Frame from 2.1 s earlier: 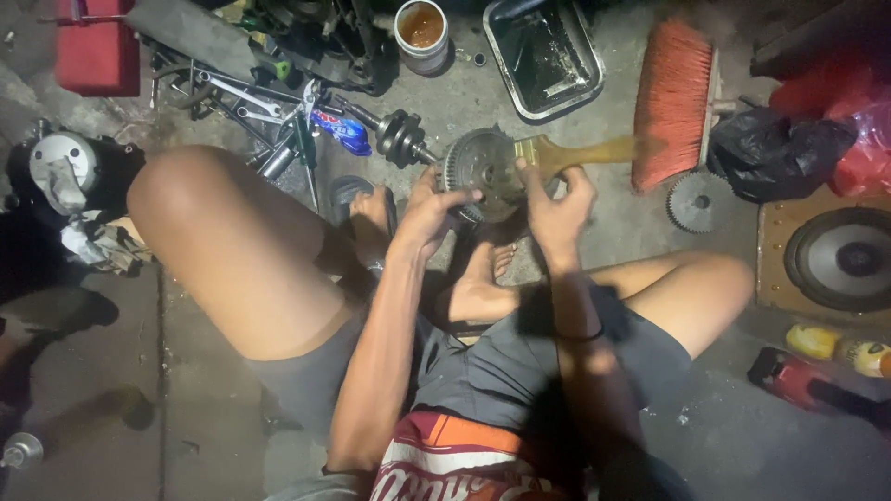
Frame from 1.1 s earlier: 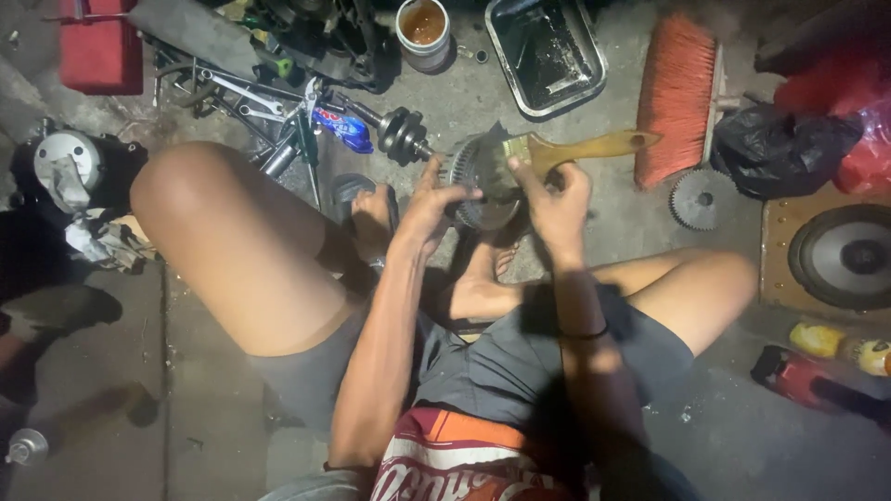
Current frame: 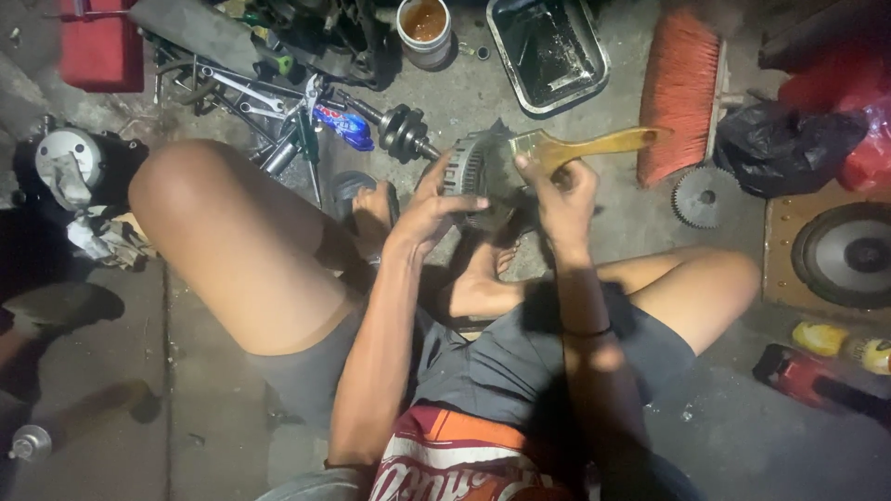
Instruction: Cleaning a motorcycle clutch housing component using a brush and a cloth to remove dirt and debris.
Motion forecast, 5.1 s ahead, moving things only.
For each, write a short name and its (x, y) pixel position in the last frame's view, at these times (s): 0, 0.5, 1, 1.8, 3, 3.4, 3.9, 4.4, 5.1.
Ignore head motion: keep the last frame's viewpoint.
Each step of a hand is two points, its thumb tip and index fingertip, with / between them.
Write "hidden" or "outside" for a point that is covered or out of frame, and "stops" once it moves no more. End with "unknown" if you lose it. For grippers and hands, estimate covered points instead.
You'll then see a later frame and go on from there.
round toothed metal clutch housing: (480, 178) (478, 194) (470, 181) (462, 185) (445, 169) (439, 175) (455, 180) (458, 189) (465, 189)
wooden-handled paintbrush: (560, 150) (560, 152) (534, 179) (525, 137) (526, 176) (550, 168) (567, 139) (569, 140) (582, 142)
left hand: (486, 204)/(474, 152) (475, 165)/(449, 152) (444, 129)/(444, 133) (424, 143)/(446, 147) (410, 140)/(407, 156) (385, 142)/(409, 147) (377, 139)/(408, 143) (392, 142)/(395, 142) (415, 144)/(430, 145)
right hand: (520, 164)/(532, 168) (520, 162)/(534, 166) (487, 178)/(504, 169) (485, 158)/(496, 164) (491, 208)/(495, 194) (512, 198)/(517, 184) (532, 162)/(539, 160) (536, 152)/(542, 148) (541, 155)/(552, 154)

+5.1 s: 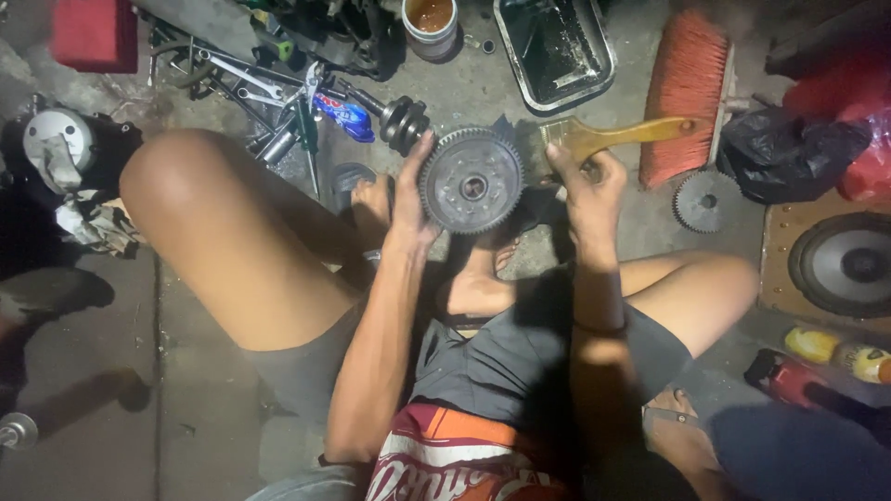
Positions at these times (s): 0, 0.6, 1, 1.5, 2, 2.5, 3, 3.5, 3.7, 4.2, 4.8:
round toothed metal clutch housing: (471, 182) (425, 141) (427, 146) (433, 156) (430, 163) (427, 165) (427, 166) (432, 173) (426, 170) (433, 174) (445, 188)
wooden-handled paintbrush: (593, 139) (523, 200) (502, 196) (542, 187) (530, 186) (522, 190) (525, 185) (497, 199) (514, 188) (511, 175) (524, 151)
left hand: (421, 134)/(436, 137) (371, 125)/(386, 133) (376, 134)/(373, 148) (379, 135)/(387, 145) (377, 137)/(386, 151) (380, 140)/(389, 150) (374, 139)/(388, 150) (377, 145)/(389, 160) (374, 139)/(392, 150) (376, 132)/(408, 143) (402, 142)/(424, 149)
right hand: (550, 151)/(561, 150) (477, 180)/(497, 186) (456, 191)/(474, 191) (497, 173)/(512, 174) (475, 189)/(491, 184) (468, 187)/(484, 187) (476, 189)/(487, 181) (449, 208)/(458, 196) (467, 200)/(475, 190) (470, 195)/(483, 187) (483, 161)/(493, 152)

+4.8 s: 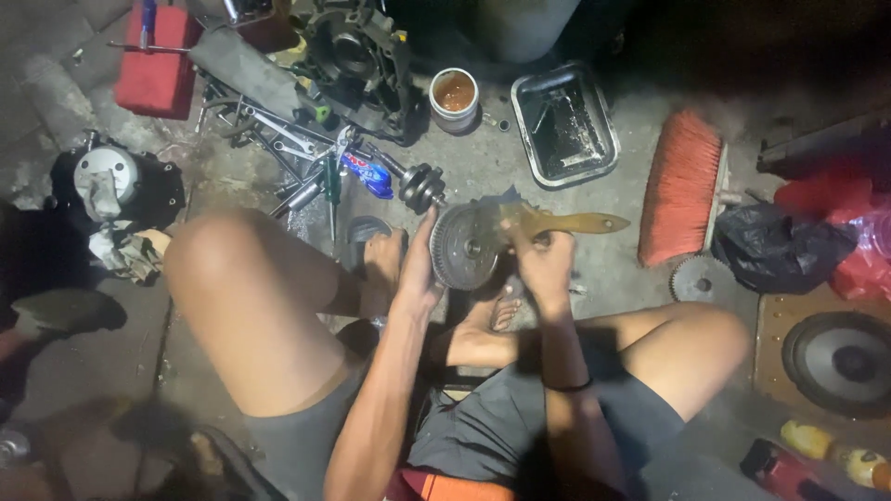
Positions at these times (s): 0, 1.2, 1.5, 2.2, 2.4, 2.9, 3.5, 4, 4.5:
round toothed metal clutch housing: (465, 246) (456, 233) (456, 233) (462, 237) (468, 242) (454, 229) (463, 234) (447, 225) (452, 228)
wooden-handled paintbrush: (543, 223) (539, 223) (532, 220) (549, 215) (547, 217) (505, 240) (520, 231) (523, 239) (510, 247)
left hand: (431, 202)/(448, 208) (415, 197)/(439, 203) (418, 199)/(440, 204) (428, 199)/(447, 205) (444, 194)/(452, 201) (430, 199)/(435, 214) (446, 194)/(443, 198) (406, 200)/(414, 203) (413, 201)/(420, 208)
right hand: (504, 227)/(514, 220) (504, 235)/(514, 230) (499, 231)/(510, 227) (517, 225)/(527, 227) (510, 224)/(522, 223) (463, 257)/(476, 255) (473, 243)/(484, 232) (499, 255)/(499, 243) (475, 265)/(477, 251)

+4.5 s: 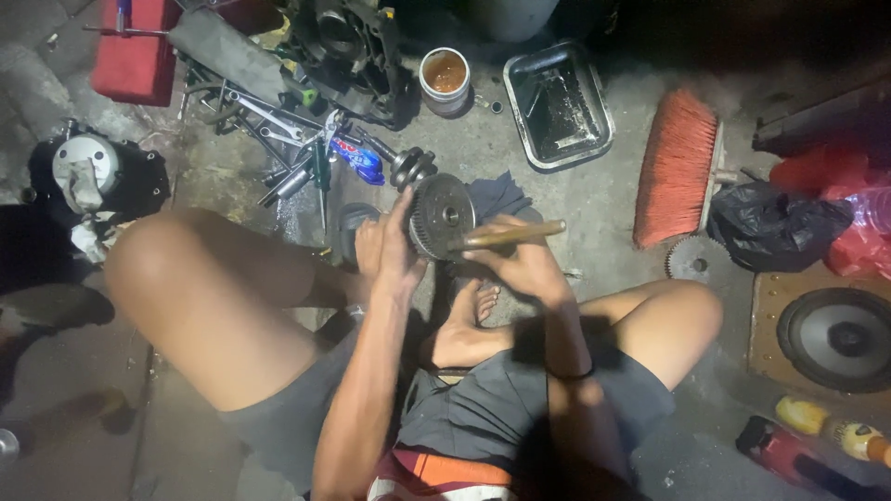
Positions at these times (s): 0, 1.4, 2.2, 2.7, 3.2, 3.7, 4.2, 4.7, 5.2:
round toothed metal clutch housing: (441, 217) (434, 214) (445, 217) (436, 212) (445, 217) (461, 221) (462, 222) (414, 217) (388, 213)
wooden-handled paintbrush: (501, 237) (520, 233) (510, 236) (475, 226) (491, 217) (516, 211) (520, 212) (546, 204) (506, 213)
left hand: (400, 190)/(408, 197) (379, 177)/(392, 193) (419, 191)/(423, 219) (423, 197)/(423, 201) (425, 189)/(440, 197) (447, 210)/(442, 197) (439, 201)/(437, 197) (386, 184)/(385, 193) (354, 193)/(363, 194)
right hand: (466, 256)/(467, 241) (490, 235)/(484, 223) (470, 227)/(473, 212) (446, 235)/(463, 223) (464, 223)/(478, 209) (487, 225)/(503, 186) (489, 221)/(503, 195) (534, 218)/(543, 208) (520, 235)/(518, 225)

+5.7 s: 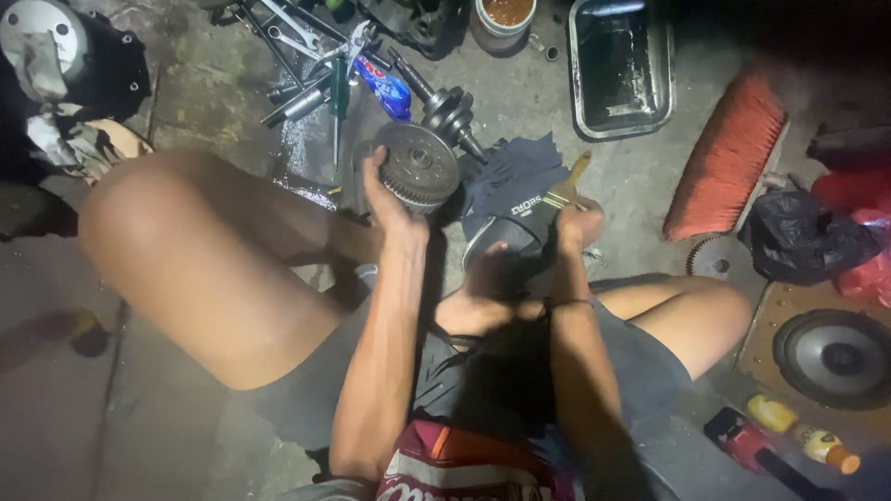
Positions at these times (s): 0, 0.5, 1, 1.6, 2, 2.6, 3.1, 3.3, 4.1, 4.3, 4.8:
round toothed metal clutch housing: (416, 167) (429, 171) (457, 167) (480, 178) (486, 183) (478, 180) (492, 178) (508, 190) (509, 203) (503, 192) (505, 206)
dark blue-grey cloth: (512, 173) (509, 174) (540, 167) (628, 270) (625, 289) (619, 275) (633, 264) (607, 269) (562, 287) (544, 307) (544, 315)
left hand: (379, 143)/(384, 145) (400, 139)/(396, 149) (417, 144)/(416, 149) (448, 145)/(451, 141) (455, 151)/(456, 146) (456, 147)/(440, 158) (466, 153)/(466, 149) (479, 163)/(482, 158) (477, 151)/(493, 151) (474, 147)/(481, 142) (486, 159)/(484, 150)
right hand: (575, 206)/(579, 200) (516, 183)/(525, 168) (575, 167)/(574, 153) (695, 225)/(723, 211) (697, 249)/(726, 241) (683, 236)/(709, 222) (687, 215)/(717, 198) (599, 213)/(628, 195) (533, 204)/(532, 195) (546, 201)/(547, 194) (533, 207)/(537, 197)

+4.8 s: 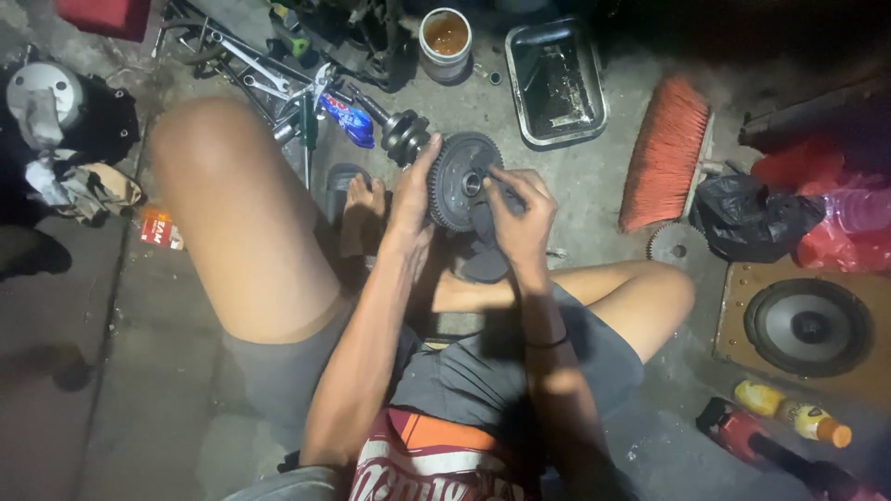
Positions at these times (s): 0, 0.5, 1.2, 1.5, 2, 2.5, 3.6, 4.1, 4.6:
round toothed metal clutch housing: (462, 181) (465, 182) (441, 170) (434, 164) (451, 173) (460, 175) (455, 179) (466, 189) (456, 185)
dark blue-grey cloth: (489, 232) (497, 210) (474, 193) (475, 179) (470, 237) (475, 240) (487, 225) (478, 245) (499, 198)
left hand: (437, 132)/(440, 136) (456, 141)/(458, 173) (440, 140)/(442, 162) (420, 129)/(435, 162) (429, 138)/(441, 176) (456, 147)/(459, 178) (423, 139)/(438, 161) (453, 150)/(452, 183) (425, 143)/(433, 155)
right hand: (487, 179)/(490, 170) (490, 181)/(486, 176) (461, 195)/(459, 183) (455, 198)/(455, 190) (459, 185)/(463, 184) (482, 175)/(486, 176) (476, 187)/(479, 188) (485, 177)/(486, 180) (486, 181)/(489, 173)

